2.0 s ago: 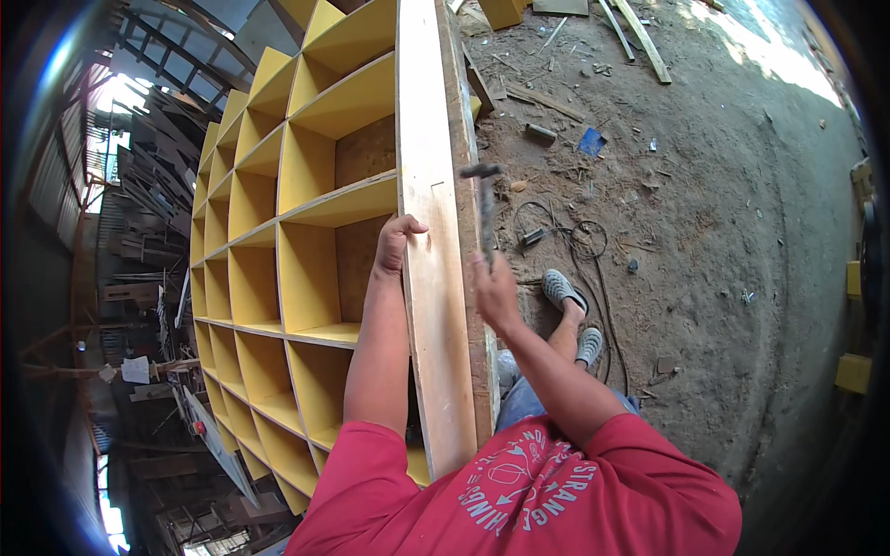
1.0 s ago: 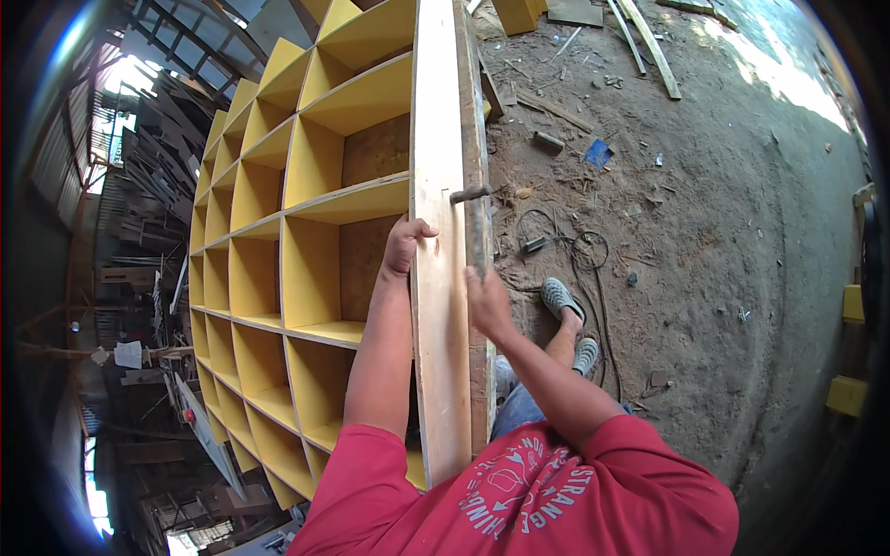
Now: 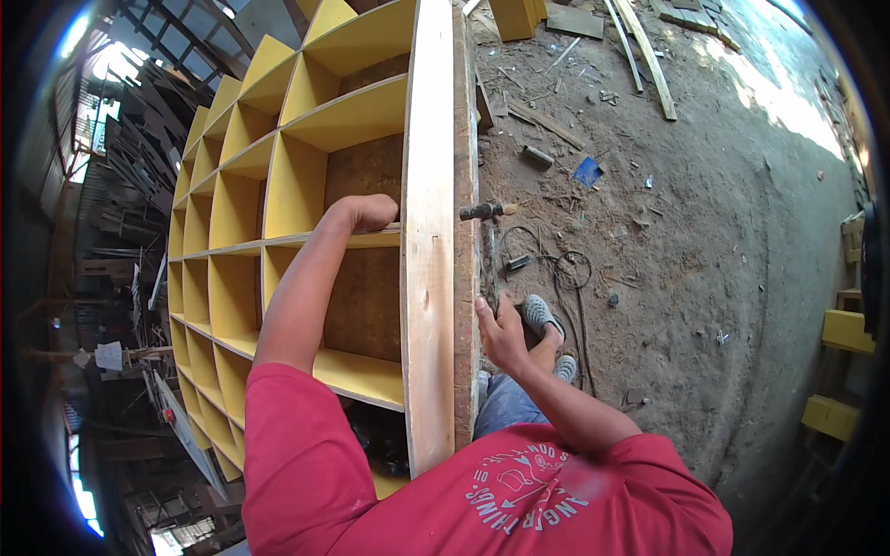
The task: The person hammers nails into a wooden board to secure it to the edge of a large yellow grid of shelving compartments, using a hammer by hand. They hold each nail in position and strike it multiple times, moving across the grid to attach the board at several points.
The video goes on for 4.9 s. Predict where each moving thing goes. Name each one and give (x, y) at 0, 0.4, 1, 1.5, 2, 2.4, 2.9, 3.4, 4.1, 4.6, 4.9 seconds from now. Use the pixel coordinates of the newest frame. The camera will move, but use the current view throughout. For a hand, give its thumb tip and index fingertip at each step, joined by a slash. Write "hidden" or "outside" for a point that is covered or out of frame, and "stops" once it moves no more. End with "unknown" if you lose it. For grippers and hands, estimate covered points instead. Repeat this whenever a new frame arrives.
hammer with worn dark handle: (489, 250) (485, 260) (459, 275) (495, 266) (518, 212) (565, 155) (367, 137) (296, 201) (319, 158) (319, 161) (317, 165)
left hand: (386, 220)/(386, 227) (392, 215)/(395, 219) (402, 195)/(393, 209) (412, 195)/(398, 205) (402, 217)/(398, 227) (353, 194)/(378, 222) (392, 467)/(413, 462) (404, 435)/(403, 431) (386, 404)/(382, 405) (388, 423)/(378, 411) (392, 440)/(386, 433)
right hand: (479, 302)/(486, 313) (476, 310)/(477, 321) (455, 318)/(467, 320) (461, 313)/(467, 319) (518, 266)/(525, 276) (570, 209)/(581, 218) (410, 176)/(421, 174) (334, 224)/(346, 225) (345, 199)/(359, 197) (344, 205)/(358, 200) (343, 206)/(356, 203)

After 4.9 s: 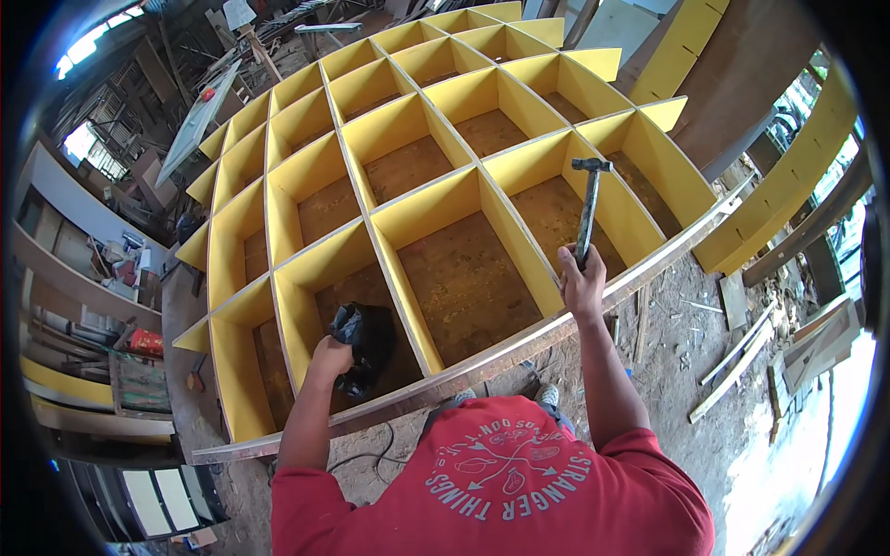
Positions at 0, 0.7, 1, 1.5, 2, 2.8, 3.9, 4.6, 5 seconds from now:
hammer with worn dark handle: (587, 208) (674, 215) (729, 187) (690, 160) (686, 156) (694, 159) (701, 230) (695, 277) (697, 288)
small steel nail: hidden (424, 294) (607, 265) (611, 251) (628, 230) hidden (653, 256) (652, 266) (649, 268)
left hand: (347, 348)/(349, 339) (425, 298)/(428, 296) (609, 272)/(607, 272) (612, 254)/(608, 257) (627, 235)/(623, 236) (640, 226)/(635, 228) (660, 267)/(657, 264) (656, 270)/(653, 273) (653, 270)/(650, 272)
right hand: (564, 247)/(568, 253) (650, 255)/(648, 256) (707, 215)/(704, 214) (688, 193)/(685, 195) (685, 189)/(683, 191) (688, 189)/(686, 189) (718, 247)/(714, 234) (717, 272)/(707, 265) (717, 277)/(705, 273)

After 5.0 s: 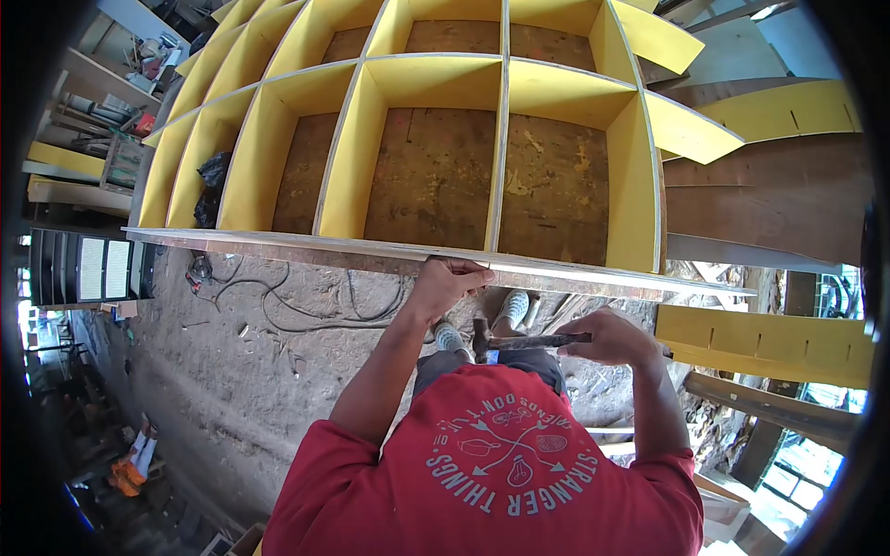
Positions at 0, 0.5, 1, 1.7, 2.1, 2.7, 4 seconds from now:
hammer with worn dark handle: (528, 342) (524, 347) (526, 320) (521, 324) (575, 261) (656, 178) (578, 308)
left hand: (489, 276)/(488, 275) (487, 276)/(488, 272) (489, 272)/(490, 267) (489, 268)/(490, 268) (489, 200)/(472, 196) (511, 194)/(491, 136) (508, 182)/(493, 133)
right hand: (565, 354)/(560, 335) (563, 355)/(555, 337) (564, 344)/(555, 327) (563, 352)/(552, 333) (594, 318)/(590, 293) (628, 220)/(635, 206) (606, 330)/(605, 311)

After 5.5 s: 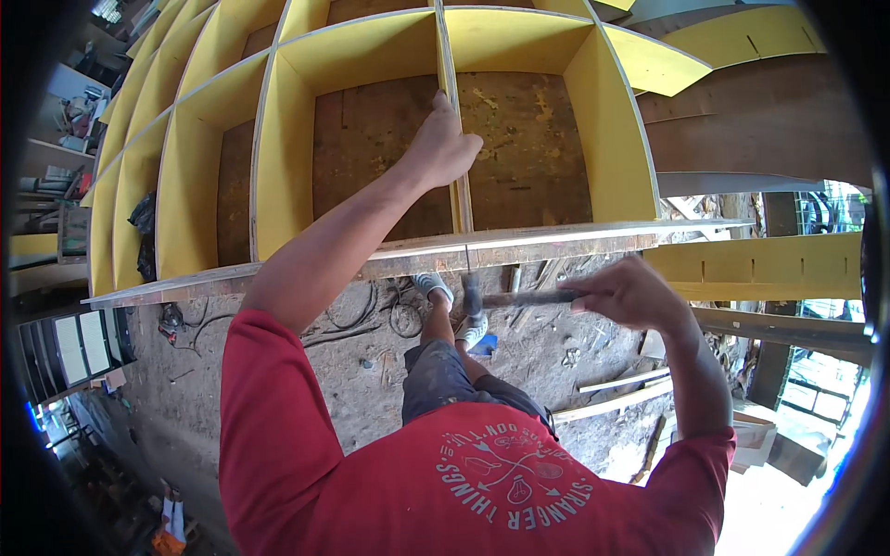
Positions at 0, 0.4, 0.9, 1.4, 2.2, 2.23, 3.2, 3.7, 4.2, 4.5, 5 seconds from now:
hammer with worn dark handle: (523, 299) (526, 335) (522, 301) (524, 288) (536, 382) (535, 375) (523, 262) (548, 282) (608, 273) (638, 278) (633, 272)
left hand: (464, 137)/(435, 97) (465, 137)/(439, 102) (467, 143)/(435, 103) (469, 136)/(438, 97) (396, 252)/(374, 239) (399, 252)/(374, 240) (401, 248)/(373, 238) (454, 244)/(430, 227) (501, 132)/(498, 129) (533, 185)/(537, 187) (540, 217)/(541, 214)
right hand: (575, 309)/(564, 288) (579, 338)/(564, 324) (577, 314)/(559, 294) (580, 295)/(565, 271) (579, 359)/(558, 349) (577, 336)/(559, 323) (576, 274)/(561, 254) (584, 306)/(571, 284) (610, 323)/(604, 291) (622, 323)/(620, 297) (621, 316)/(621, 291)

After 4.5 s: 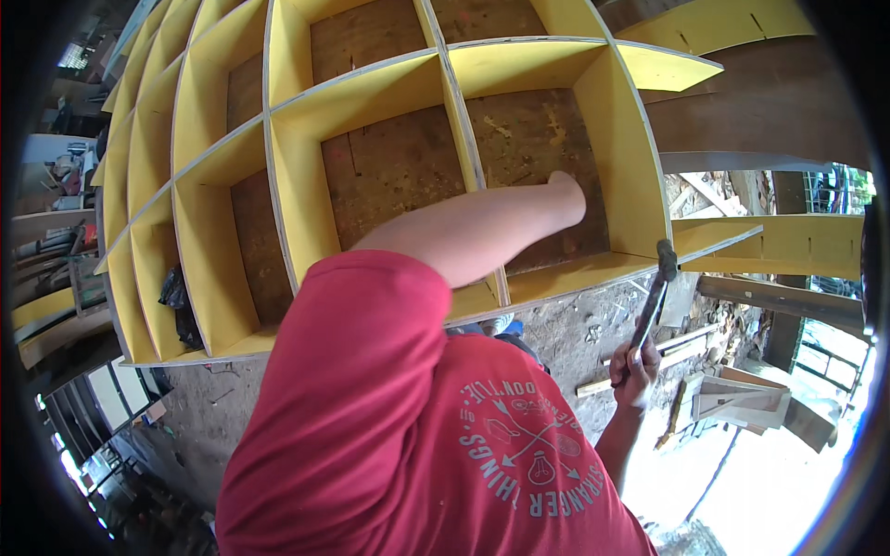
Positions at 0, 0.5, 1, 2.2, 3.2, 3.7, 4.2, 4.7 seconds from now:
hammer with worn dark handle: (651, 306) (647, 303) (652, 306) (563, 263) (534, 316) (548, 327) stops
small steel nail: hidden hidden hidden (444, 274) (491, 294) (491, 287) (487, 291) (487, 295)
left hand: (554, 208)/(557, 207) (560, 227)/(560, 221) (587, 227)/(591, 223) (438, 288)/(431, 283) (486, 292)/(484, 291) (491, 288)/(489, 285) (489, 293)/(491, 286) (495, 288)/(481, 296)
right hand: (636, 349)/(635, 320) (635, 345)/(636, 316) (636, 352)/(640, 325) (583, 283)/(600, 280) (569, 328)/(571, 316) (578, 341)/(581, 326) stops

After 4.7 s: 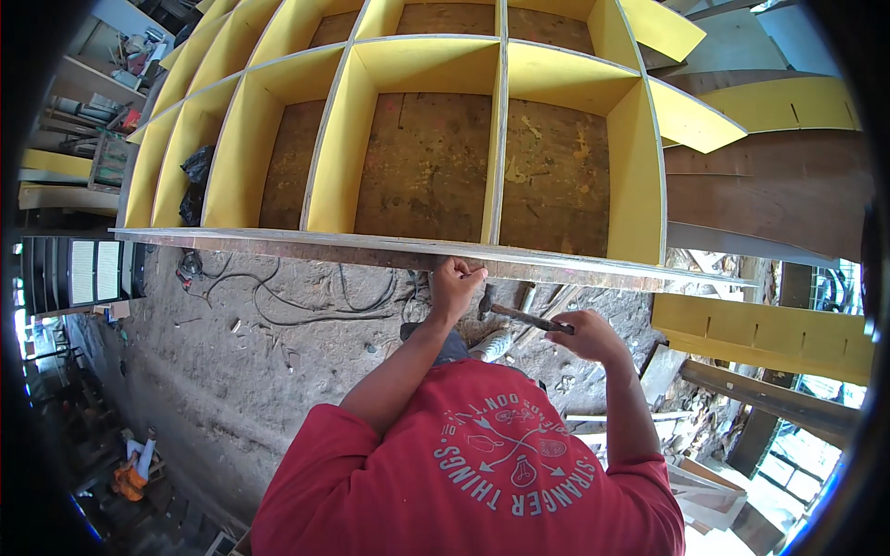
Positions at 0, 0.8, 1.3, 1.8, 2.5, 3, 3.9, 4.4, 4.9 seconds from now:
hammer with worn dark handle: (521, 316) (508, 323) (509, 306) (513, 323) (506, 311) (508, 344) (506, 316) (503, 311) (511, 336)
left hand: (484, 271)/(468, 273) (480, 263)/(470, 269) (480, 263)/(469, 267) (460, 264)/(450, 252) (421, 220)/(418, 221) (423, 219)/(420, 220) (423, 220)/(420, 219) (423, 219)/(421, 218) (423, 225)/(425, 226)
right hand: (550, 338)/(556, 328) (545, 335)/(542, 324) (541, 322)/(537, 309) (545, 339)/(544, 326) (539, 330)/(537, 318) (547, 341)/(542, 336) (541, 332)/(535, 324) (544, 320)/(537, 316) (547, 336)/(536, 327)

